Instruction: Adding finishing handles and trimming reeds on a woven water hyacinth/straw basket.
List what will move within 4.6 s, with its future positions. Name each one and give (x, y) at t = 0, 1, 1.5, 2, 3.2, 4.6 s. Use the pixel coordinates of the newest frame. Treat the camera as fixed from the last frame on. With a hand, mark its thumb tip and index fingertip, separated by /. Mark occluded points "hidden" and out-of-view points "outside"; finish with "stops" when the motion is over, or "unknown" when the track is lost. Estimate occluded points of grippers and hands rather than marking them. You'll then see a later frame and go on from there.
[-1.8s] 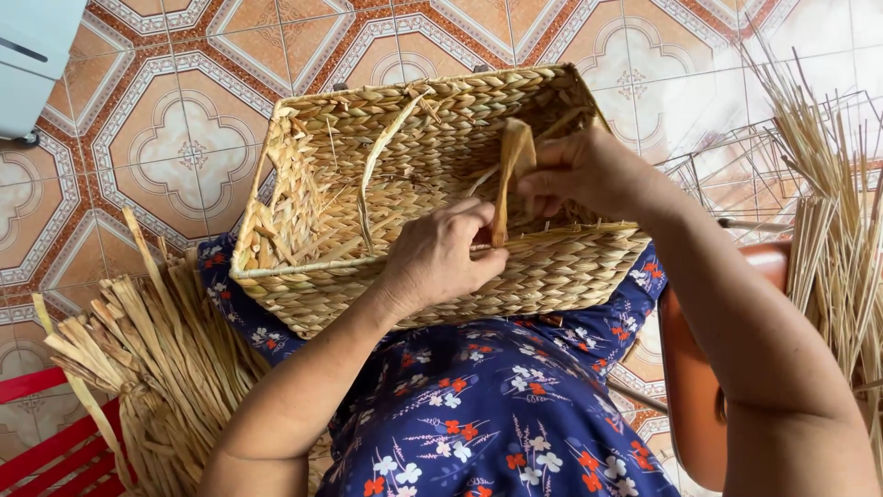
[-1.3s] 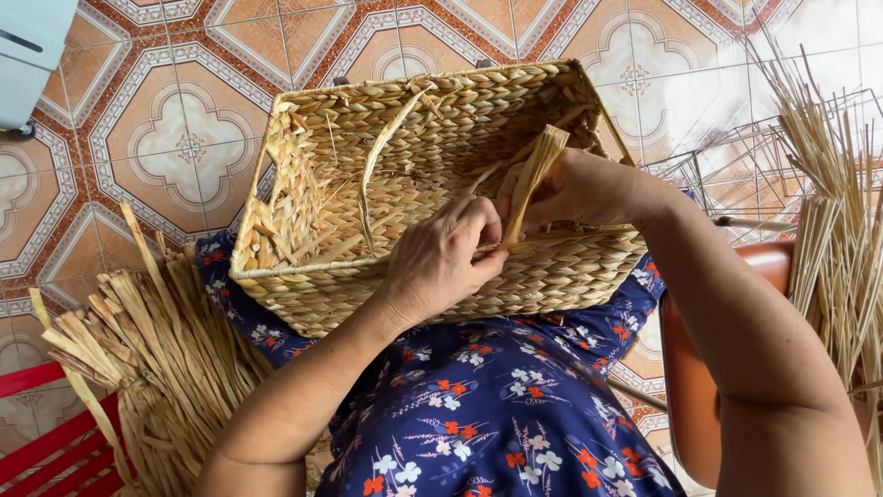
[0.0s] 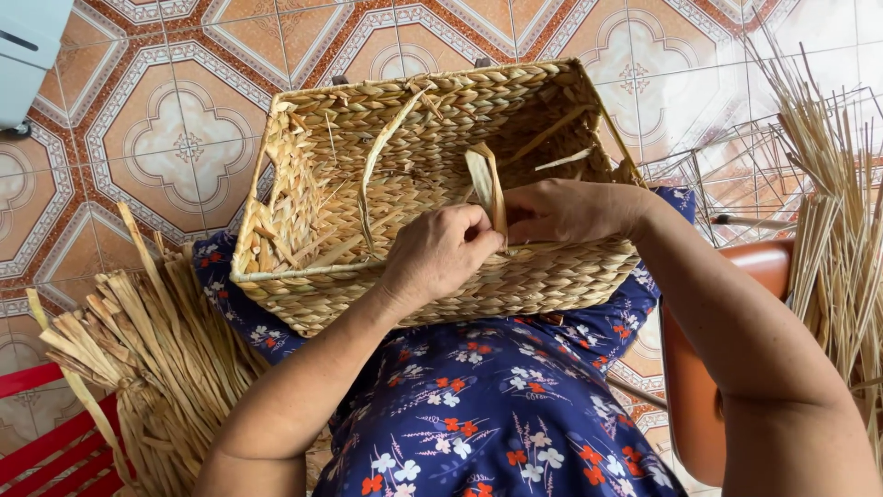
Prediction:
flat dried water hyacinth strip: (487, 186) (559, 320) (651, 332) (495, 124) (527, 175) (529, 259)
left hand: (496, 237)/(482, 246) (497, 232)/(483, 220) (497, 253)/(490, 242) (502, 233)/(492, 237) (516, 250)/(496, 224) (503, 226)/(489, 238)
right hand: (506, 238)/(504, 235) (544, 310)/(536, 280) (618, 323)/(596, 307) (493, 71)/(504, 4) (529, 183)/(527, 189) (564, 343)/(569, 342)

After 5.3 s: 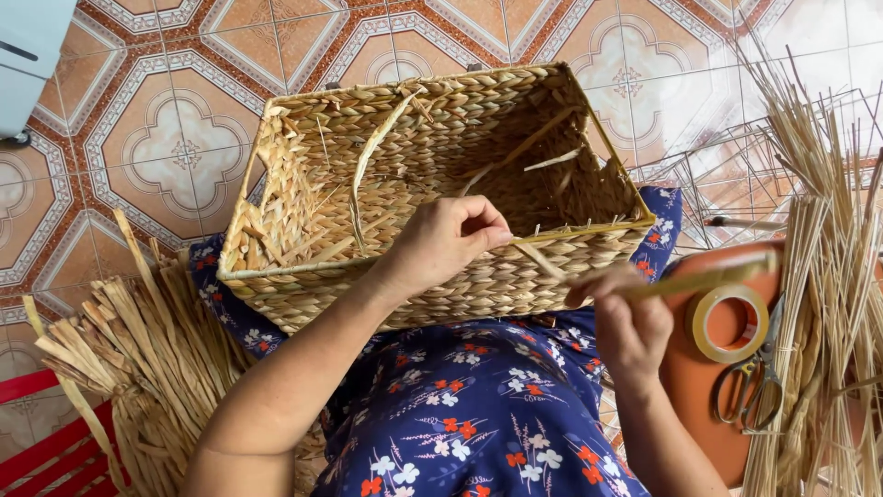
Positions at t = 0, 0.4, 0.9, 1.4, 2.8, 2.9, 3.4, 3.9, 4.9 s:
flat dried water hyacinth strip: (621, 287) (532, 215) (527, 138) (518, 193) (662, 261) (622, 230) (518, 190) (535, 170) (534, 195)
left hand: (510, 232)/(501, 233) (514, 237)/(500, 242) (512, 221)/(495, 224) (517, 252)/(498, 222) (521, 252)/(519, 246) (529, 249)/(516, 244) (531, 220)/(512, 226) (527, 237)/(521, 230) (525, 248)/(512, 225)
right hand: (596, 298)/(583, 294) (541, 192)/(542, 188) (539, 98)/(534, 80) (525, 164)/(517, 170) (746, 250)/(760, 252) (668, 201)/(687, 202) (522, 170)/(502, 156) (544, 146)/(539, 136) (541, 194)/(541, 196)

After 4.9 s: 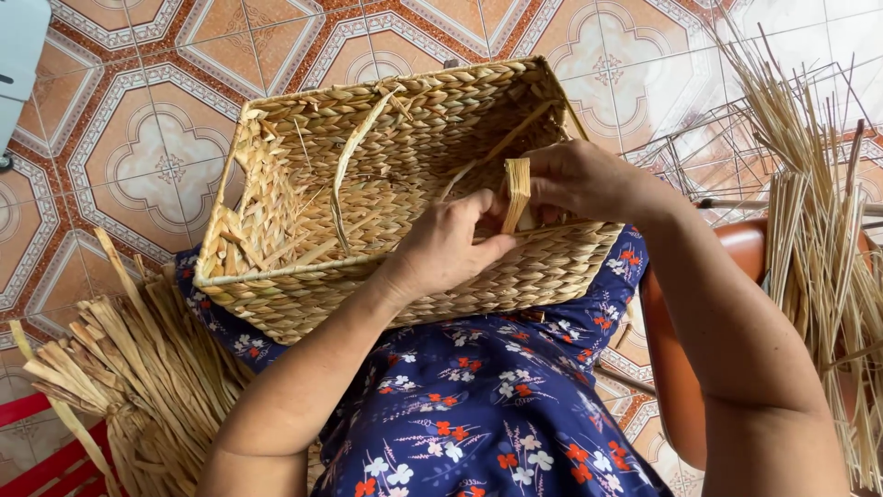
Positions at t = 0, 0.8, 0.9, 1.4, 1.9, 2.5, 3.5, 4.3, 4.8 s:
flat dried water hyacinth strip: (517, 186) (499, 200) (499, 197) (533, 268) (597, 253) (516, 156) (511, 186) (519, 190) (595, 265)
left hand: (511, 241)/(497, 218) (506, 223)/(493, 223) (504, 221)/(489, 223) (503, 212)/(487, 226) (500, 219)/(495, 212) (506, 235)/(495, 233) (514, 242)/(489, 209) (522, 221)/(505, 221) (524, 233)/(510, 219)
right hand: (524, 186)/(525, 187) (519, 220)/(521, 221) (523, 212)/(520, 206) (560, 293)/(563, 282) (581, 270)/(575, 262) (518, 181)/(524, 167) (527, 187)/(521, 176) (550, 246)/(539, 211) (673, 300)/(672, 298)

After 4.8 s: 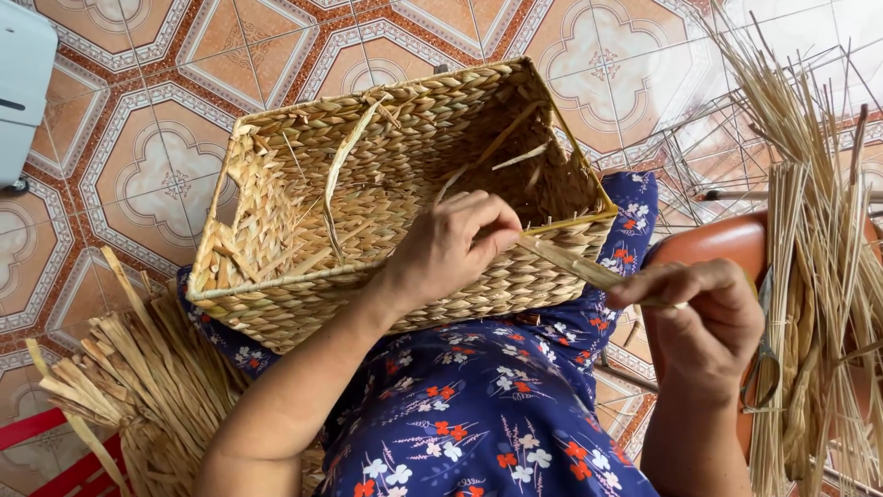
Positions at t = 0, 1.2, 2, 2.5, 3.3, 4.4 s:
flat dried water hyacinth strip: (586, 271) (532, 193) (531, 197) (528, 201) (521, 202) (518, 208)
left hand: (516, 240)/(502, 226) (533, 236)/(511, 212) (520, 241)/(503, 214) (530, 245)/(510, 225) (516, 235)/(504, 229) (506, 225)/(494, 227)
right hand: (665, 304)/(664, 302) (542, 192)/(525, 171) (542, 203)/(525, 179) (541, 219)/(522, 185) (536, 216)/(542, 217) (552, 223)/(552, 205)

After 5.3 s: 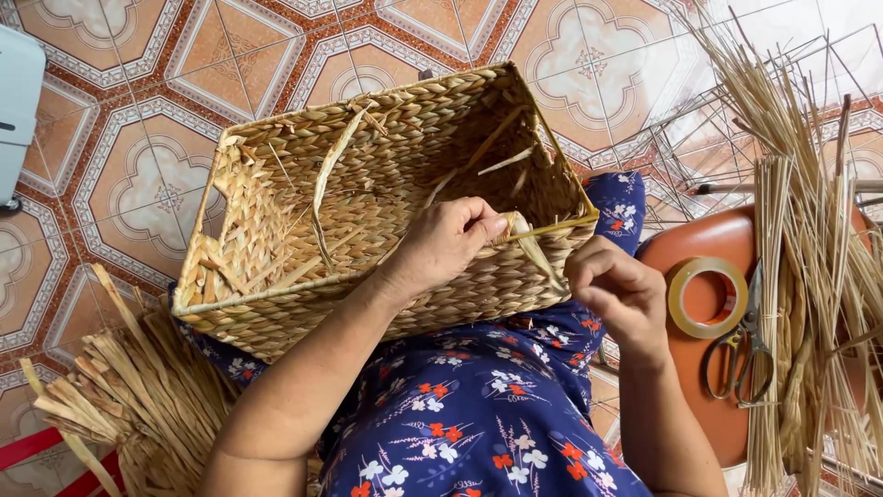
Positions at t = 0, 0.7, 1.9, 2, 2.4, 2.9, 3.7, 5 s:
flat dried water hyacinth strip: (534, 253) (537, 285) (520, 207) (515, 221) (514, 216) (524, 205) (561, 262) (530, 199)
left hand: (503, 220)/(492, 231) (518, 225)/(507, 228) (523, 255)/(498, 227) (521, 254)/(497, 222) (517, 243)/(495, 227) (520, 220)/(502, 223) (518, 250)/(512, 233) (527, 227)/(523, 213)
right hand: (566, 289)/(572, 280) (545, 319)/(539, 302) (533, 198)/(524, 179) (530, 206)/(518, 185) (520, 222)/(514, 211) (546, 218)/(538, 204) (575, 268)/(565, 244) (541, 186)/(526, 166)

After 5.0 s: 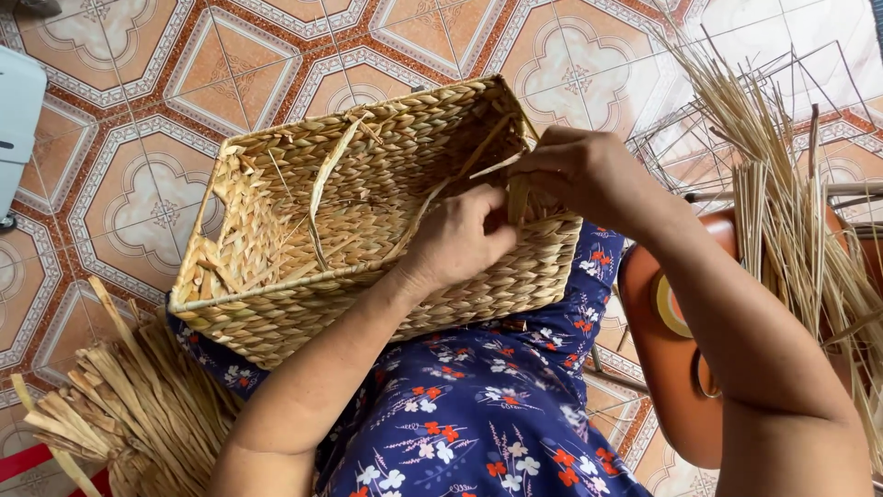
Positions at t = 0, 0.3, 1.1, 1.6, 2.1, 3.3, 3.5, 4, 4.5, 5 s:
flat dried water hyacinth strip: (519, 197) (520, 201) (521, 204) (539, 228) (534, 227) (525, 207) (526, 210) (521, 217) (532, 213) (543, 223)
left hand: (516, 225)/(512, 212) (534, 238)/(508, 226) (517, 229)/(505, 219) (517, 212)/(506, 219) (513, 215)/(506, 216) (525, 226)/(511, 215) (522, 239)/(507, 219) (524, 237)/(502, 217) (524, 217)/(509, 217) (525, 212)/(509, 210)
right hand: (529, 185)/(514, 166) (534, 197)/(523, 185) (538, 220)/(529, 195) (548, 242)/(552, 229) (554, 249)/(545, 237) (526, 202)/(518, 188) (533, 201)/(525, 192) (530, 213)/(526, 204) (544, 223)/(529, 214) (551, 236)/(559, 231)

